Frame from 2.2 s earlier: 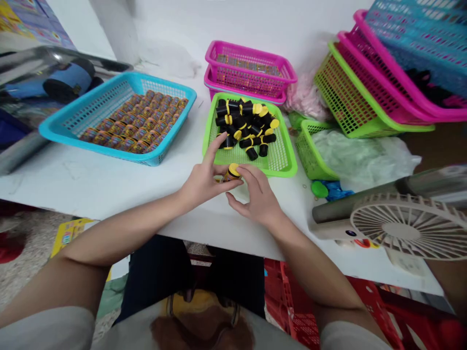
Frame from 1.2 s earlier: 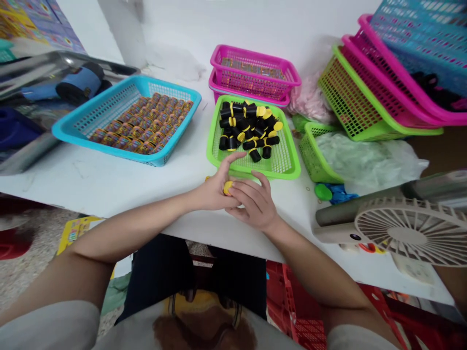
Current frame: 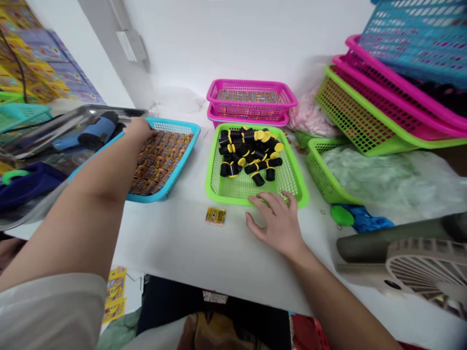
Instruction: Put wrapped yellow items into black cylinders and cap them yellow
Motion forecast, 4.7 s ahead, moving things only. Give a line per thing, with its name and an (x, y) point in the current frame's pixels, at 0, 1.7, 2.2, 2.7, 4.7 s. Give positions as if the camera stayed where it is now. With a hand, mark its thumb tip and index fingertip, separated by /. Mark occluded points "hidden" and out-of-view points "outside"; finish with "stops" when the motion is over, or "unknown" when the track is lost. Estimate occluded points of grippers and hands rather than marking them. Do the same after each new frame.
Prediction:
pink basket of wrapped cylinders: (252, 97) (252, 97) (252, 97) (252, 97) (229, 68)
left hand: (166, 123)/(154, 132) (138, 206)/(104, 192) unknown
right hand: (249, 210)/(250, 199) (268, 192)/(268, 205) (268, 192)/(268, 205) (269, 193)/(269, 209) (255, 71)/(237, 81)

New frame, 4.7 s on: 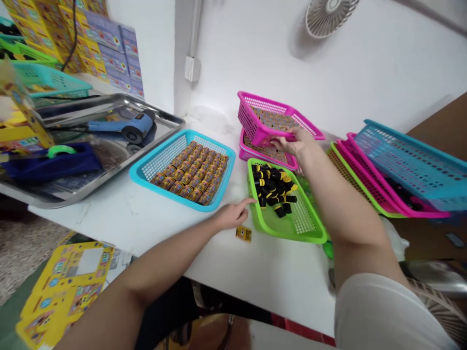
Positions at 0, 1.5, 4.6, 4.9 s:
pink basket of wrapped cylinders: (277, 121) (188, 163) (196, 116) (196, 116)
right hand: (298, 131)/(281, 132) (221, 210)/(214, 203) unknown

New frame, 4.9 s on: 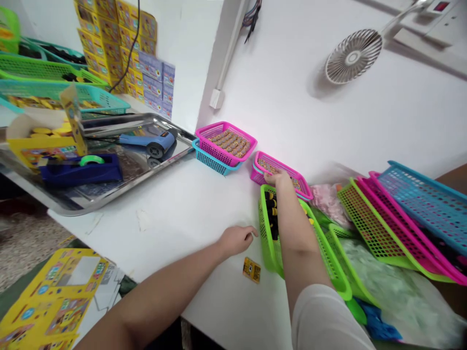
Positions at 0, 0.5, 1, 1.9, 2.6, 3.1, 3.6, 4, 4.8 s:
pink basket of wrapped cylinders: (282, 176) (282, 176) (283, 169) (250, 127) (234, 133) stops
teal plastic basket: hidden hidden (263, 170) (263, 170) (263, 170) (276, 168) (288, 167) (381, 80) (168, 226)
left hand: (248, 236)/(256, 237) (249, 236)/(256, 239) (251, 239)/(257, 241) (250, 240)/(256, 243) (250, 243)/(255, 245) (249, 241)/(254, 245) (249, 241)/(255, 244) (248, 238)/(253, 240) outside
right hand: (272, 163)/(268, 166) (275, 159)/(274, 163) (289, 152)/(285, 153) (263, 135)/(264, 133) (255, 133)/(251, 136) unknown

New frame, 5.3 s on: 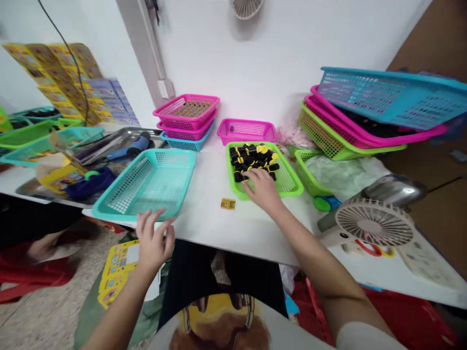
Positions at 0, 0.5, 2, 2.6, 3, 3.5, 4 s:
black cylinder with yellow cap: hidden hidden hidden (262, 176) (275, 187) (276, 192) (269, 196)
yellow printed wrapper sleeve: hidden hidden (223, 200) (225, 198) (254, 200) (258, 204) (256, 200)
left hand: (171, 225)/(176, 219) (231, 169)/(223, 160) (221, 207)/(227, 210) (221, 204)/(225, 197) (255, 204)/(255, 200) (256, 207)/(258, 192) (255, 206)/(250, 179)
right hand: (241, 185)/(238, 179) (254, 191)/(259, 200) (253, 187)/(257, 195) (262, 185)/(260, 173) (268, 192)/(272, 178) (281, 194)/(278, 183) (268, 199)/(269, 190)

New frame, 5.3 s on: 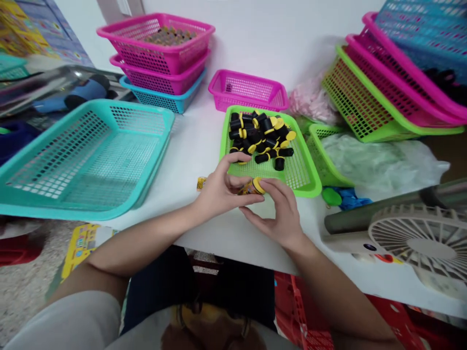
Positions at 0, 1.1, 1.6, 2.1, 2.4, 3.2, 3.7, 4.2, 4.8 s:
black cylinder with yellow cap: (252, 187) (244, 205) (244, 200) (250, 205) (249, 217) (234, 223) (212, 228) (116, 193) (127, 195)
yellow printed wrapper sleeve: (245, 189) hidden hidden hidden hidden (229, 225) (208, 230) (117, 194) (127, 195)
black cylinder with yellow cap: hidden hidden hidden hidden hidden hidden hidden (232, 157) (257, 149)
left hand: (264, 200)/(249, 164) (259, 226)/(257, 193) (255, 212)/(249, 184) (264, 222)/(256, 192) (259, 244)/(256, 205) (247, 240)/(244, 212) (219, 239)/(216, 215) (126, 195)/(127, 184) (203, 193)/(205, 186)
right hand: (246, 206)/(262, 182) (236, 224)/(241, 206) (241, 213)/(240, 201) (245, 218)/(251, 209) (246, 235)/(250, 229) (234, 230)/(246, 227) (215, 235)/(219, 217) (230, 164)/(233, 157) (249, 158)/(247, 140)

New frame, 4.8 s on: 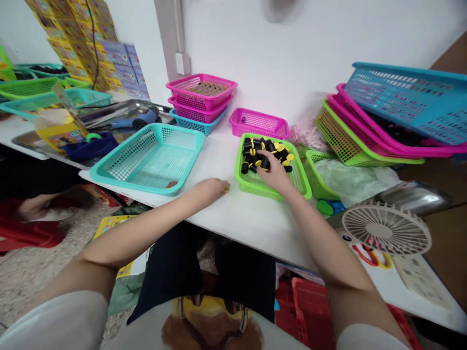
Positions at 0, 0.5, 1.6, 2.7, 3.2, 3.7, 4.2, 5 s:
black cylinder with yellow cap: (263, 162) (271, 190) (282, 176) (273, 186) (264, 187) (261, 190) (266, 182) (258, 187)
yellow printed wrapper sleeve: (226, 186) (225, 185) (257, 183) (259, 186) (254, 188) (256, 191) (261, 184) (256, 190)
left hand: (222, 189)/(223, 185) (222, 190)/(221, 194) (264, 182)/(260, 169) (266, 193)/(270, 180) (264, 196)/(269, 177) (264, 197)/(273, 183) (267, 185)/(258, 158) (268, 199)/(271, 181)
right hand: (258, 168)/(257, 156) (261, 194)/(269, 189) (286, 179)/(285, 172) (269, 194)/(270, 183) (267, 189)/(265, 184) (263, 187)/(263, 185) (276, 185)/(268, 184) (252, 197)/(262, 180)

